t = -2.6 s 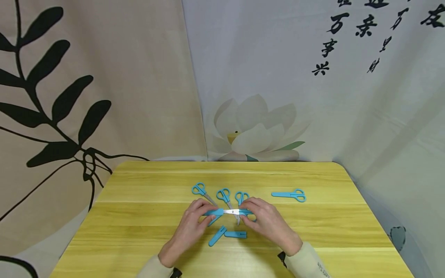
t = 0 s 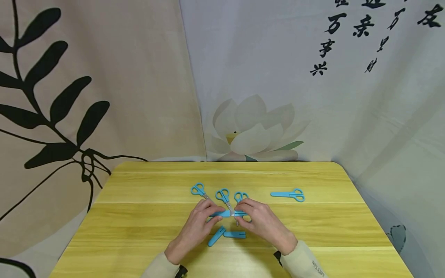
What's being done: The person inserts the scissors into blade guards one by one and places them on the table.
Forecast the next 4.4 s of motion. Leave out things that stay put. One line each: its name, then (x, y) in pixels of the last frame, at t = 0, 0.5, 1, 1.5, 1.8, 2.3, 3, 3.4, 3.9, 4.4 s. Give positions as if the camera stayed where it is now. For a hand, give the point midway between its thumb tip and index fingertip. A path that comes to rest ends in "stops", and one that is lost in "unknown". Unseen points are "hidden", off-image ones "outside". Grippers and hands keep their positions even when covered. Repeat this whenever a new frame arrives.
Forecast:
blue-handled scissors: (236, 214) (237, 215) (237, 215) (237, 215) (236, 215) (236, 214) (235, 214) (236, 215) (247, 211) (269, 209)
blue blade guard: (220, 214) (220, 215) (221, 215) (221, 215) (221, 215) (221, 215) (222, 215) (223, 215) (233, 212) (256, 209)
left hand: (219, 215) (218, 215) (219, 216) (220, 216) (220, 216) (220, 216) (221, 216) (223, 216) (217, 213) (209, 214)
right hand: (231, 215) (231, 216) (231, 217) (230, 216) (230, 216) (230, 216) (229, 216) (231, 215) (242, 212) (264, 209)

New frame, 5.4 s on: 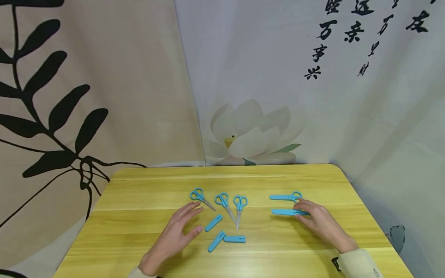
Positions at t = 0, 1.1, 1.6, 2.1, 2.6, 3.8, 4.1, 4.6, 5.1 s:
left hand: (199, 218) (200, 217) (202, 218) (203, 220) (199, 219) (209, 228) (208, 228) (213, 230) (215, 233)
right hand: (290, 213) (289, 215) (290, 215) (289, 213) (294, 200) (239, 207) (235, 209) (246, 213) (243, 214)

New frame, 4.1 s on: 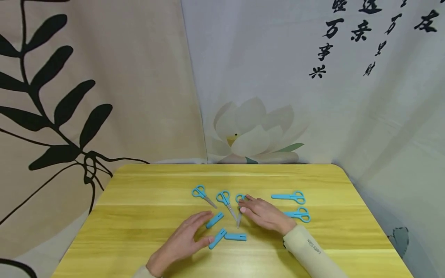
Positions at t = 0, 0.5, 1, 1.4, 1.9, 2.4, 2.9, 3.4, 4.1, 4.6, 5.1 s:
blue-handled scissors: (241, 210) (248, 213) (248, 213) (248, 214) (249, 213) (261, 214) (264, 215) (264, 215) (261, 217) (257, 222) (255, 221)
blue blade guard: (218, 239) (218, 239) (218, 239) (218, 239) (218, 239) (219, 236) (219, 236) (217, 236) (215, 232) (217, 224) (216, 218)
left hand: (209, 225) (214, 227) (216, 230) (211, 231) (214, 233) (218, 232) (217, 238) (214, 236) (215, 231) (214, 224) (212, 218)
right hand: (236, 207) (247, 211) (244, 212) (246, 213) (247, 213) (258, 214) (260, 215) (261, 216) (258, 218) (256, 222) (253, 222)

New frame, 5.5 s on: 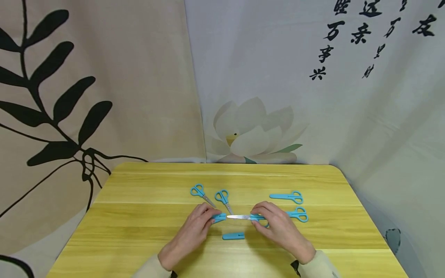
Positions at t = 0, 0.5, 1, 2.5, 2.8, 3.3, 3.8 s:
blue-handled scissors: (248, 218) (247, 216) (245, 215) (238, 214) stops
right hand: (248, 218) (246, 218) (241, 216) (233, 214) stops

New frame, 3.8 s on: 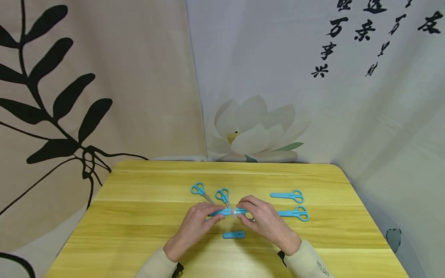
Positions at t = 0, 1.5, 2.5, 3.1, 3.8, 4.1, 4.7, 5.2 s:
blue-handled scissors: (238, 212) (235, 208) (236, 211) (241, 212) (267, 214) (281, 217) (299, 225) (299, 230)
blue blade guard: (220, 212) (222, 208) (222, 211) (227, 212) (253, 213) (267, 216) (285, 224) (287, 230)
left hand: (221, 213) (221, 209) (223, 212) (224, 210) (207, 207) (204, 205) (199, 206) (197, 205)
right hand: (233, 212) (228, 209) (228, 212) (235, 212) (261, 215) (275, 218) (292, 225) (294, 230)

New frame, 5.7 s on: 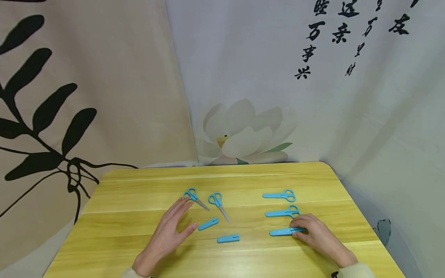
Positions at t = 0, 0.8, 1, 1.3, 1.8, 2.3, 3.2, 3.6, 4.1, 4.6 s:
blue blade guard: (208, 224) (208, 224) (208, 224) (208, 224) (208, 224) (208, 224) (208, 224) (208, 224) (201, 223) (199, 221)
right hand: (286, 231) (288, 231) (293, 227) (299, 215) (284, 206) (255, 209) (208, 204) (209, 203) (223, 203) (218, 204)

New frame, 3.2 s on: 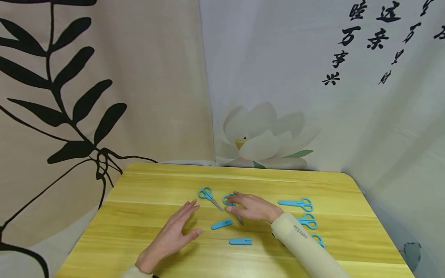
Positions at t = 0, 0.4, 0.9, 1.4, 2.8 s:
blue-handled scissors: (233, 207) (233, 207) (234, 208) (235, 207) (240, 201)
blue blade guard: (222, 224) (222, 224) (215, 222) stops
left hand: (196, 217) (197, 217) (201, 215) (201, 213) (208, 216)
right hand: (223, 204) (224, 203) (237, 205) (233, 206) (237, 201)

